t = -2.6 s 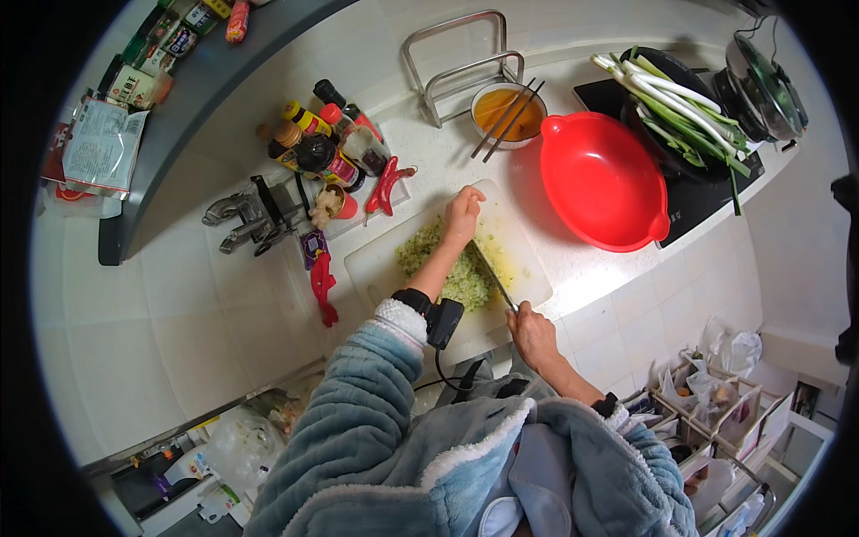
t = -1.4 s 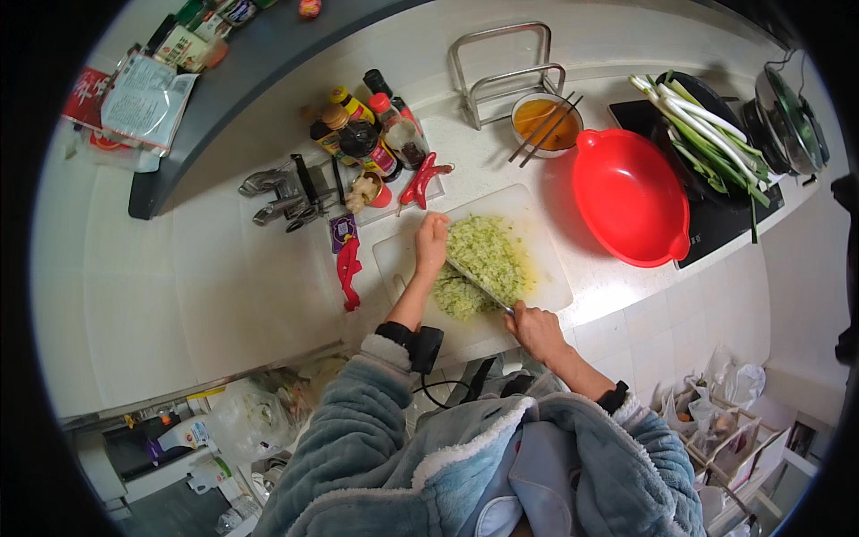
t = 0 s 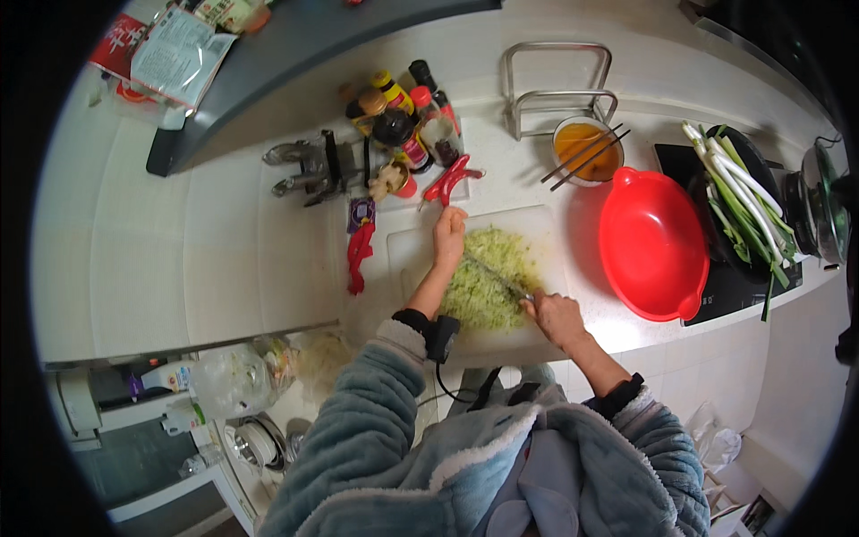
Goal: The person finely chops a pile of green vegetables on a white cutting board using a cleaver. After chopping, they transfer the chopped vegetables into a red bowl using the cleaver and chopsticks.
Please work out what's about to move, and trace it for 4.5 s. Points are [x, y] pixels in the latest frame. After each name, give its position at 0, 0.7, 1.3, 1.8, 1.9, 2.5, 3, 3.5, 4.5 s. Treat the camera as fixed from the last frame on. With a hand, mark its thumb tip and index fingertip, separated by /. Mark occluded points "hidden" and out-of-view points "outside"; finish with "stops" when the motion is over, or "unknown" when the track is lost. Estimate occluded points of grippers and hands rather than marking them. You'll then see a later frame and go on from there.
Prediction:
steel cleaver: [495, 274] [492, 275] [492, 274] [479, 287] [482, 284] [486, 293] [491, 280] [494, 281] [495, 306]
left hand: [454, 215]/[461, 220] [448, 214]/[456, 218] [458, 211]/[464, 216] [438, 228]/[446, 232] [438, 230]/[446, 234] [432, 256]/[439, 258] [434, 243]/[440, 244] [436, 245]/[443, 246] [427, 289]/[436, 288]
right hand: [522, 305]/[542, 306] [525, 307]/[545, 305] [518, 304]/[537, 305] [510, 313]/[530, 308] [514, 310]/[532, 306] [527, 311]/[544, 302] [531, 292]/[548, 287] [534, 294]/[553, 287] [538, 304]/[553, 292]

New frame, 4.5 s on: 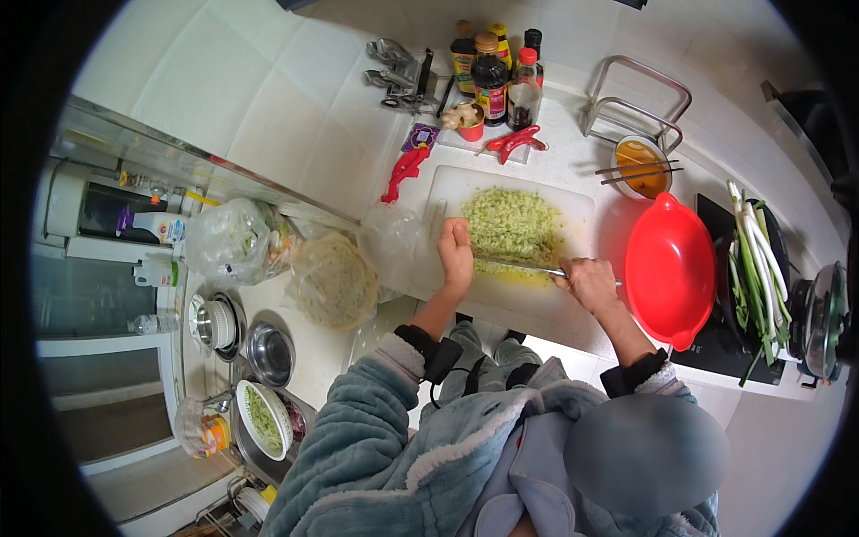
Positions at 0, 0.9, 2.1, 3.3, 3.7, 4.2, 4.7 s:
steel cleaver: [514, 264] [523, 251] [522, 257] [535, 259] [517, 259] [505, 262] [521, 262]
left hand: [459, 224]/[466, 228] [478, 198]/[482, 201] [507, 184]/[509, 186] [541, 185]/[540, 189] [523, 183]/[524, 186] [508, 187]/[507, 191] [526, 182]/[525, 185]
right hand: [553, 279]/[570, 274] [550, 273]/[570, 276] [543, 298]/[555, 303] [537, 302]/[550, 313] [524, 297]/[537, 307] [511, 297]/[524, 307] [529, 299]/[542, 308]

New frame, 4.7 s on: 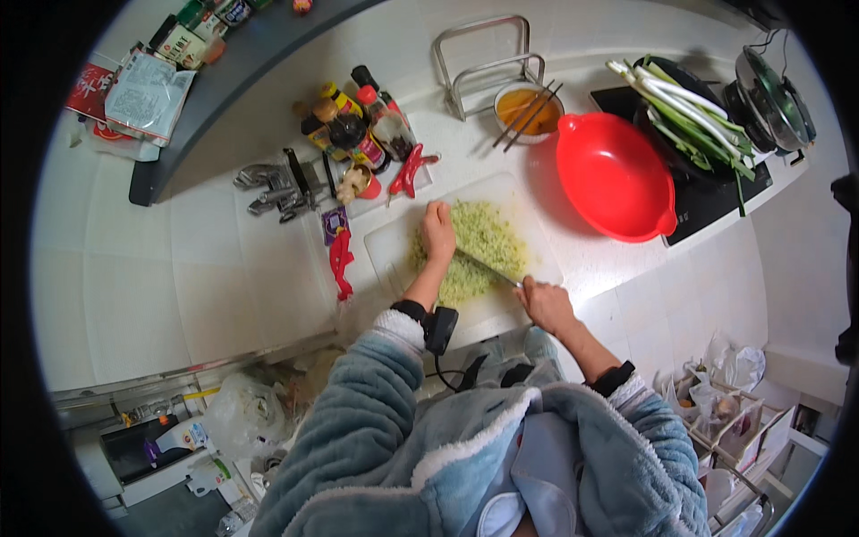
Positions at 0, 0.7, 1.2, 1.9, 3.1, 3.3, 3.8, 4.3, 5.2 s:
steel cleaver: [486, 267] [505, 255] [486, 271] [516, 246] [493, 291] [480, 281] [471, 258] [462, 242] [463, 243]
left hand: [442, 199]/[443, 201] [461, 191]/[460, 193] [443, 209]/[444, 211] [469, 201]/[472, 198] [407, 282]/[409, 274] [414, 281]/[415, 272] [422, 244]/[427, 239] [420, 232]/[422, 221] [412, 218]/[420, 214]
right hand: [515, 292]/[531, 291] [535, 280]/[549, 278] [516, 298]/[531, 297] [540, 295]/[555, 301] [546, 277]/[551, 268] [532, 268]/[538, 257] [512, 256]/[530, 247] [503, 247]/[523, 242] [502, 253]/[523, 251]

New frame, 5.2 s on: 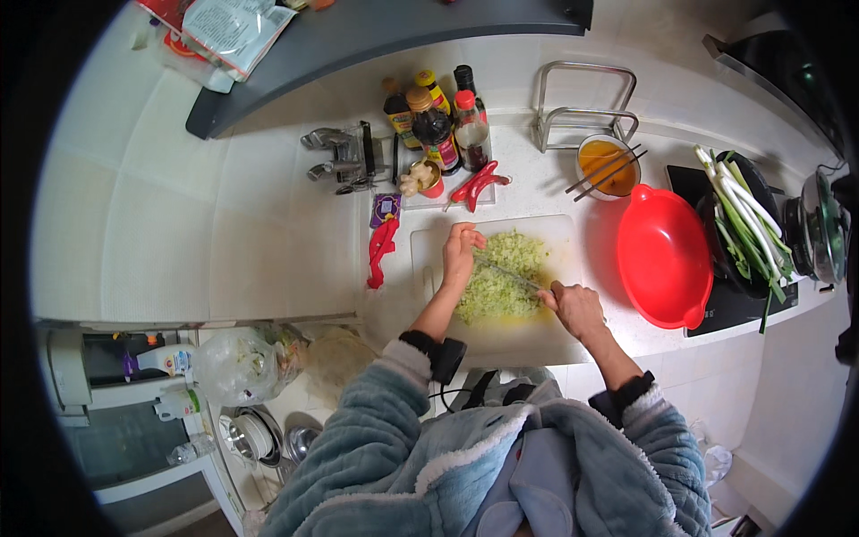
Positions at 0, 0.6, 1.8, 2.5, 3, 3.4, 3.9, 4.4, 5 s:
steel cleaver: [506, 273] [509, 263] [521, 284] [523, 304] [523, 296] [524, 304] [530, 300] [477, 313] [484, 298]
left hand: [466, 231]/[473, 229] [472, 218]/[481, 218] [490, 232]/[499, 235] [487, 263]/[495, 262] [486, 255]/[495, 255] [491, 261]/[499, 263] [495, 259]/[503, 258] [402, 270]/[409, 266] [392, 297]/[399, 293]
right hand: [540, 296]/[559, 299] [540, 283]/[558, 287] [551, 308]/[569, 313] [558, 326]/[574, 327] [560, 320]/[575, 319] [557, 329]/[571, 330] [561, 325]/[578, 325] [509, 354]/[524, 353] [509, 345]/[521, 345]

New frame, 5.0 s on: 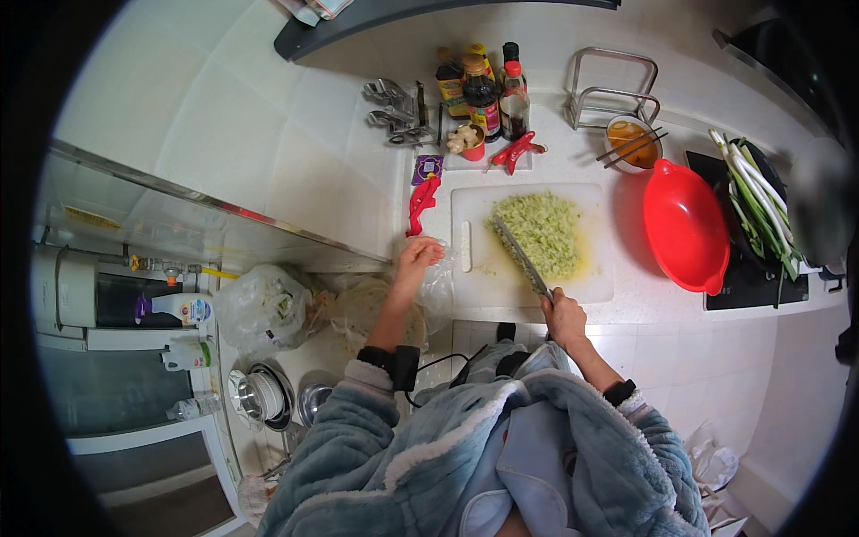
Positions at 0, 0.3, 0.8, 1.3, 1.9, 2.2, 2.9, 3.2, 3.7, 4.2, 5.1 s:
steel cleaver: [519, 254] [496, 262] [527, 251] [544, 271] [545, 264] [545, 262] [544, 260] [542, 265] [545, 268] [540, 262] [546, 268]
left hand: [430, 247]/[437, 245] [443, 264]/[445, 262] [428, 263]/[434, 256] [505, 248]/[508, 240] [501, 243]/[495, 220] [500, 242]/[491, 220] [497, 239]/[489, 220] [493, 248]/[489, 230] [496, 253]/[488, 231] [488, 247]/[480, 227] [498, 248]/[491, 229]
right hand: [542, 300]/[553, 303] [521, 306]/[532, 308] [556, 293]/[568, 293] [581, 289]/[596, 285] [584, 279]/[598, 276] [583, 276]/[598, 273] [582, 273]/[596, 267] [583, 282]/[597, 276] [580, 280]/[594, 275] [579, 271]/[591, 264] [584, 282]/[599, 278]

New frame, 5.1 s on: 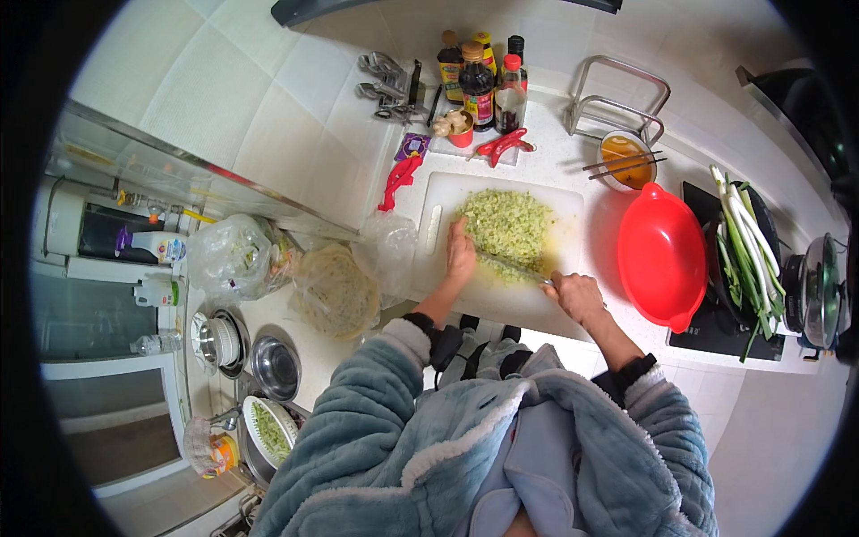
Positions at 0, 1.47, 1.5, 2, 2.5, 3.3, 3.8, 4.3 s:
steel cleaver: [510, 267] [504, 274] [503, 271] [510, 265] [528, 248] [513, 265] [505, 236] [510, 230]
left hand: [467, 238]/[464, 218] [463, 242]/[464, 219] [464, 242]/[465, 218] [466, 235]/[464, 208] [482, 220]/[478, 187] [469, 232]/[472, 200] [461, 208]/[461, 183] [469, 205]/[470, 178]
right hand: [543, 289]/[561, 288] [537, 297]/[554, 296] [538, 296]/[555, 295] [543, 285]/[558, 286] [559, 273]/[575, 275] [543, 290]/[557, 294] [535, 255]/[550, 256] [545, 253]/[559, 254]

